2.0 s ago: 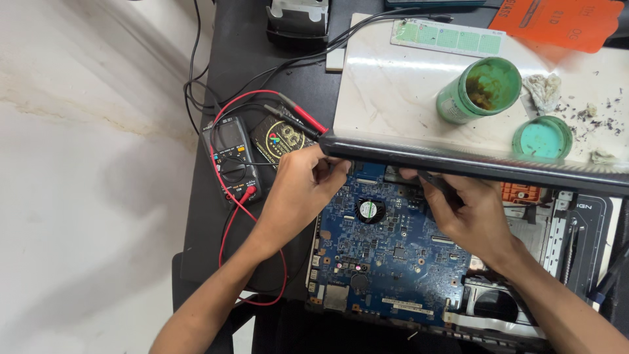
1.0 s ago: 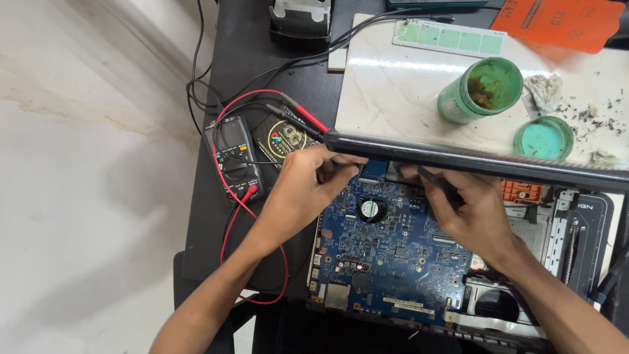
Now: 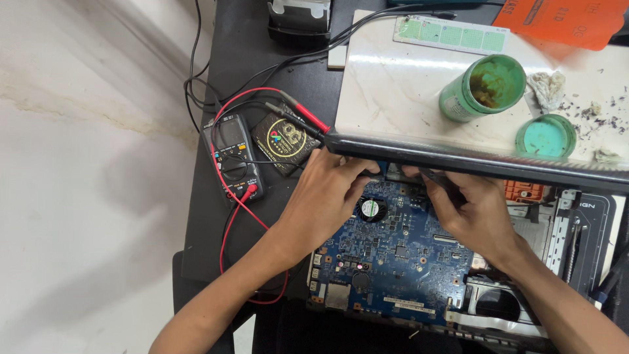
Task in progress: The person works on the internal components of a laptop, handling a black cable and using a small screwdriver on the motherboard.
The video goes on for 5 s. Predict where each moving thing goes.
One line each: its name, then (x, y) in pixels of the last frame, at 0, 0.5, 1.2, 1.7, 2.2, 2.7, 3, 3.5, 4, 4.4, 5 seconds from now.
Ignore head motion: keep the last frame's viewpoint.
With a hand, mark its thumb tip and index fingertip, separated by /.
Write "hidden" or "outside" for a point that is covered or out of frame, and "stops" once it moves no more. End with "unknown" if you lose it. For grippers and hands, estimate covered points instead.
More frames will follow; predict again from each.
black tweezers: (442, 184) (443, 184) (440, 181) (442, 181) (440, 182) (441, 181) (436, 181) (398, 169) stops
black laptop display cable: (376, 177) (377, 180) (328, 164) (344, 173) (358, 159) (375, 174) (374, 176) (371, 171) (370, 165) stops
left hand: (368, 184)/(374, 168) (382, 192)/(376, 165) (346, 153)/(348, 142) (360, 186)/(359, 161) (352, 159)/(358, 148) (363, 177)/(368, 168) (362, 174)/(368, 165) (361, 173)/(364, 166) (360, 174)/(356, 164) stops
right hand: (425, 179)/(411, 164) (428, 180)/(414, 163) (428, 179)/(411, 166) (428, 179)/(412, 165) (428, 179)/(412, 167) (428, 179)/(412, 167) (420, 181)/(408, 165) (384, 181)/(389, 163) (382, 178)/(389, 160) (381, 177)/(391, 160) (385, 180)/(386, 162)

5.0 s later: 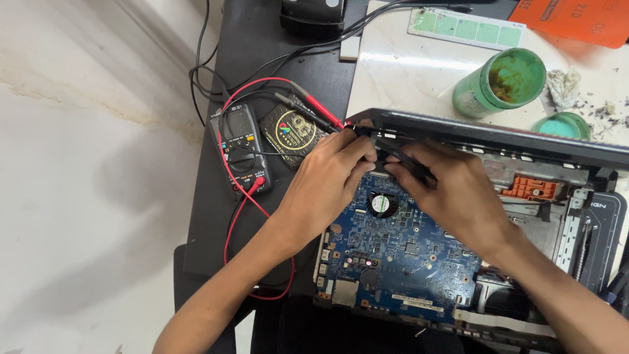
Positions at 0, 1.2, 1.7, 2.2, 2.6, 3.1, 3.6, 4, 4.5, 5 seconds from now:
black tweezers: (408, 162) (415, 170) (414, 170) (416, 169) (415, 173) (409, 175) (411, 173) stops
left hand: (369, 165)/(367, 156) (372, 165)/(377, 149) (371, 165)/(378, 152) (372, 167)/(378, 153) (373, 165)/(377, 152) (372, 167)/(376, 154) (367, 171)/(383, 154) stops
right hand: (394, 174)/(396, 157) (401, 181)/(395, 161) (401, 182)/(395, 160) (414, 182)/(399, 155) (408, 186)/(400, 167) (407, 187)/(395, 165) (408, 183)/(400, 158) (408, 182)/(400, 156) (406, 180)/(400, 155) (402, 180)/(398, 157)

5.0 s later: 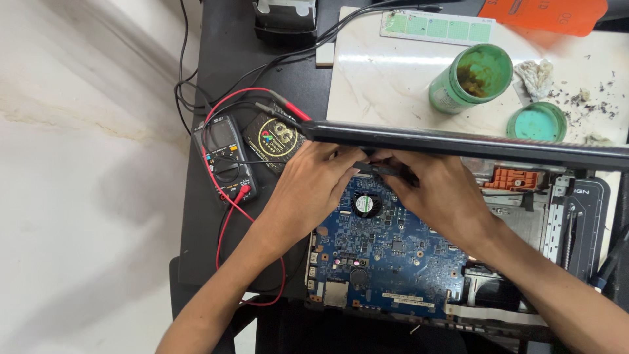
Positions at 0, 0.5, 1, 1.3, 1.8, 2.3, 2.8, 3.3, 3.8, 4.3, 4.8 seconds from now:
black tweezers: (392, 169) (392, 171) (394, 171) (395, 172) (394, 173) (391, 175) (390, 174) (391, 173) (388, 176) (386, 179) (380, 184)
black laptop display cable: (366, 163) (366, 164) (367, 164) (367, 163) (367, 164) (367, 164) (361, 165) (360, 166) (361, 166) (360, 165) (353, 170)
left hand: (355, 173)/(362, 154) (354, 173)/(361, 156) (352, 171)/(361, 158) (347, 173)/(358, 160) (348, 172)/(359, 159) (341, 174)/(360, 157) (350, 180)/(346, 170) (349, 177)/(348, 165) (349, 178)/(349, 168) (347, 178)/(349, 156) (341, 181)/(343, 164)
right hand: (385, 181)/(380, 159) (384, 181)/(380, 161) (387, 182)/(380, 160) (388, 182)/(381, 160) (388, 182)/(382, 160) (385, 183)/(380, 162) (385, 183)/(378, 162) (385, 183)/(378, 162) (382, 188)/(380, 170) (380, 187)/(376, 166) (372, 189)/(367, 168)

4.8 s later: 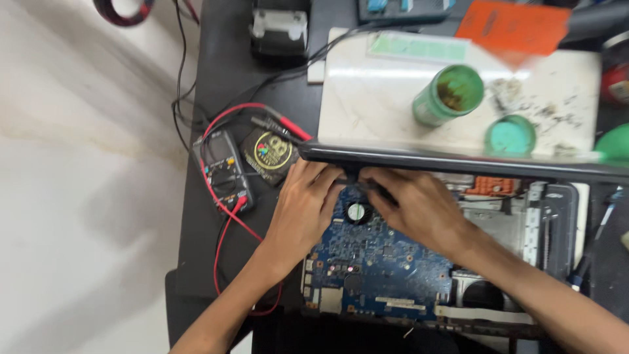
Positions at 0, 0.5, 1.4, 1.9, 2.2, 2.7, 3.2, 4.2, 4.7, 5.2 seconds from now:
black tweezers: (378, 191) (393, 179) (423, 183) (405, 168) (404, 173) (392, 177) (420, 184) (421, 190) (409, 183) (451, 184)
left hand: (341, 188)/(342, 171) (325, 179)/(336, 162) (337, 189)/(346, 174) (319, 187)/(333, 165) (323, 188)/(339, 165) (322, 188)/(340, 168) (325, 190)/(339, 168) (338, 209)/(349, 176) (331, 207)/(345, 183) (342, 172)/(341, 157)
right hand: (371, 196)/(365, 175) (381, 186)/(368, 162) (411, 195)/(398, 176) (386, 171)/(391, 158) (385, 174)/(385, 163) (381, 180)/(374, 169) (401, 180)/(402, 174) (398, 190)/(396, 182) (392, 181)/(393, 174) (431, 179)/(444, 171)

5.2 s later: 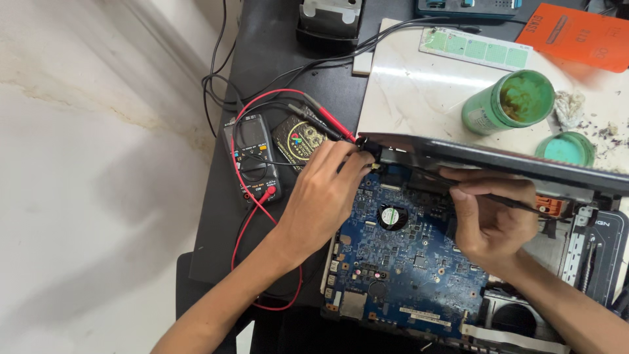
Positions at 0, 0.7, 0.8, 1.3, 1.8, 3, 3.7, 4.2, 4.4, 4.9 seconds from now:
black tweezers: (480, 194) (449, 210) (448, 208) (440, 178) (446, 184) (441, 182) (440, 179) (440, 179) (435, 178) (433, 177)
left hand: (367, 171)/(368, 156) (374, 171)/(377, 156) (374, 169)/(378, 154) (370, 169)/(371, 154) (370, 168)/(370, 155) (364, 167)/(366, 153) (364, 171)/(370, 156) (350, 171)/(363, 153) (361, 167)/(359, 159) (358, 165)/(360, 157)
right hand: (458, 187)/(473, 180) (417, 195)/(417, 192) (416, 192)/(416, 189) (425, 176)/(425, 170) (427, 179)/(428, 173) (420, 177)/(427, 169) (418, 175)/(421, 170) stops

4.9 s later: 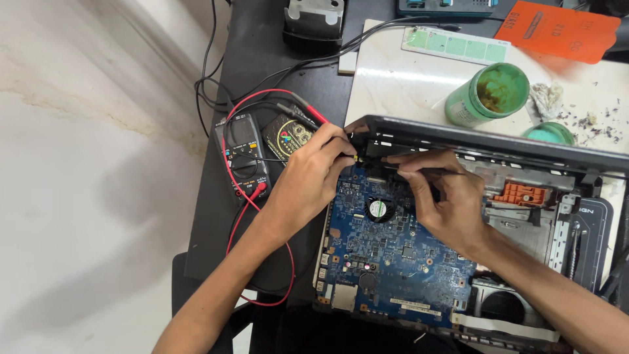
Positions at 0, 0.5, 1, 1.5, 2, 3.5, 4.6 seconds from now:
left hand: (349, 161)/(351, 153) (328, 142)/(339, 133) (351, 162)/(351, 154) (352, 166)/(357, 149) (338, 174)/(360, 150) (342, 156)/(355, 147) (350, 158)/(351, 154)

